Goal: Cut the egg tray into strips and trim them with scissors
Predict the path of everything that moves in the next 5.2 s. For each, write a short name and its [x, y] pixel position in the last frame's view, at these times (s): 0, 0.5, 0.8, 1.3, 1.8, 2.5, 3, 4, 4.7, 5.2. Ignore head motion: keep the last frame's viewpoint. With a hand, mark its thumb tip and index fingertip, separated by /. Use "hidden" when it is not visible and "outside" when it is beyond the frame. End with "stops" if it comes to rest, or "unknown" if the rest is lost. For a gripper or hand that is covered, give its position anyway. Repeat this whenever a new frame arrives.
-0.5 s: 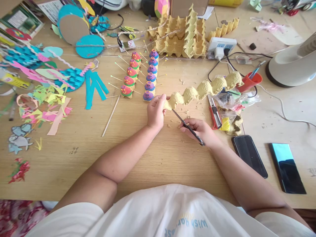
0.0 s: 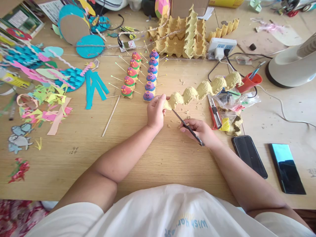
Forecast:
yellow egg tray strip: [202, 90] [201, 91] [197, 79] [211, 81] [202, 72] [202, 78] [203, 82] [186, 82] [194, 86] [194, 86]
black-handled scissors: [188, 128] [187, 128] [188, 125] [193, 121] [196, 119] [211, 113] [211, 114] [190, 120] stops
left hand: [163, 91]/[168, 100] [163, 90]/[167, 100] [161, 90]/[166, 96] [173, 97]/[175, 96] [182, 110]/[184, 102] [187, 117]/[189, 107] [188, 117]/[190, 109] [174, 99]/[182, 97] [180, 101]/[187, 107] [180, 100]/[187, 108]
right hand: [178, 131]/[181, 129] [177, 131]/[181, 130] [179, 128]/[183, 126] [183, 123]/[187, 117] [184, 121]/[189, 115] [194, 117]/[203, 110] [194, 117]/[203, 111] [183, 124]/[188, 113] stops

